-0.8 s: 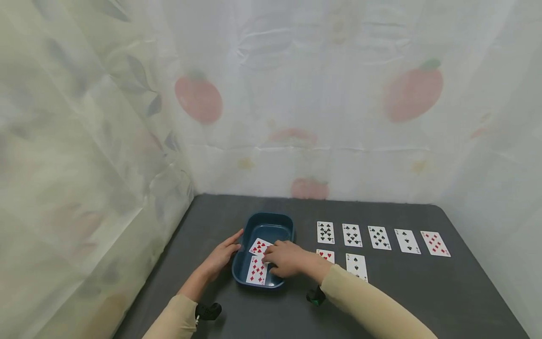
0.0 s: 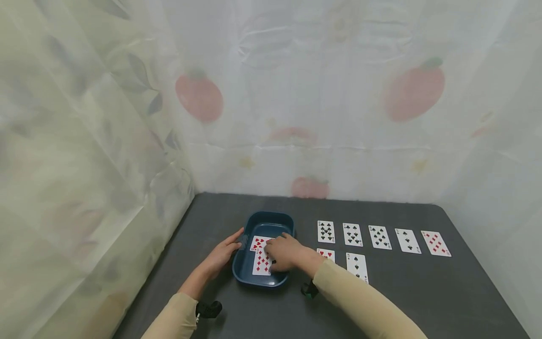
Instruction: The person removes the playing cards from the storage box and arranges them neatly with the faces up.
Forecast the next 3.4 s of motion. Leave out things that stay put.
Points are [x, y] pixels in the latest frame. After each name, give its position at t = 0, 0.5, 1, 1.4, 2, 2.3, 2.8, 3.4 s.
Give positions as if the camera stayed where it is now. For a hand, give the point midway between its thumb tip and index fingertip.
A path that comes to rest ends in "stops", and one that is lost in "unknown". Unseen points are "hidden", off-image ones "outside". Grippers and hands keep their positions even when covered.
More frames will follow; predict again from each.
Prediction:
ten of diamonds card: [263, 263] [262, 263] [263, 263] [262, 262] [262, 265] [259, 269] [259, 269] [269, 251]

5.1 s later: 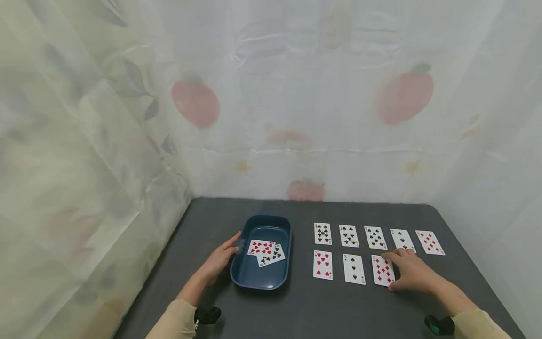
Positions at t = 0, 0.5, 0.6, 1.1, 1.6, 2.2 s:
right hand: [379, 275] [383, 276] [383, 276] [382, 277] [382, 277] [365, 258]

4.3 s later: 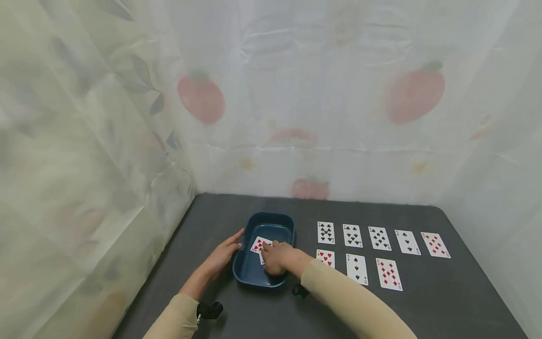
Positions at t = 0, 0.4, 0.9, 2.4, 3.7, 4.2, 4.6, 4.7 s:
ten of hearts card: [263, 246] [261, 246] [261, 249] [266, 260] [270, 265] [268, 272] stops
right hand: [255, 262] [255, 260] [252, 262] [258, 265] [261, 266] [260, 271] [264, 274] [264, 273]

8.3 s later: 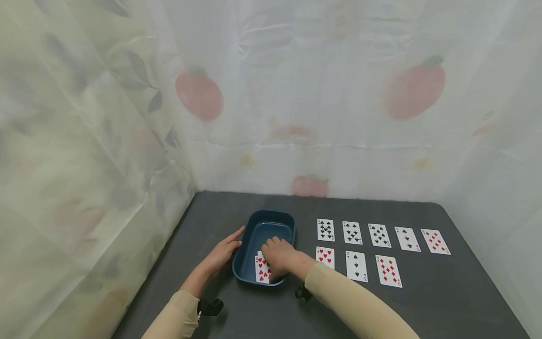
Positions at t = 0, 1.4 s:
ten of hearts card: [263, 269] [268, 255]

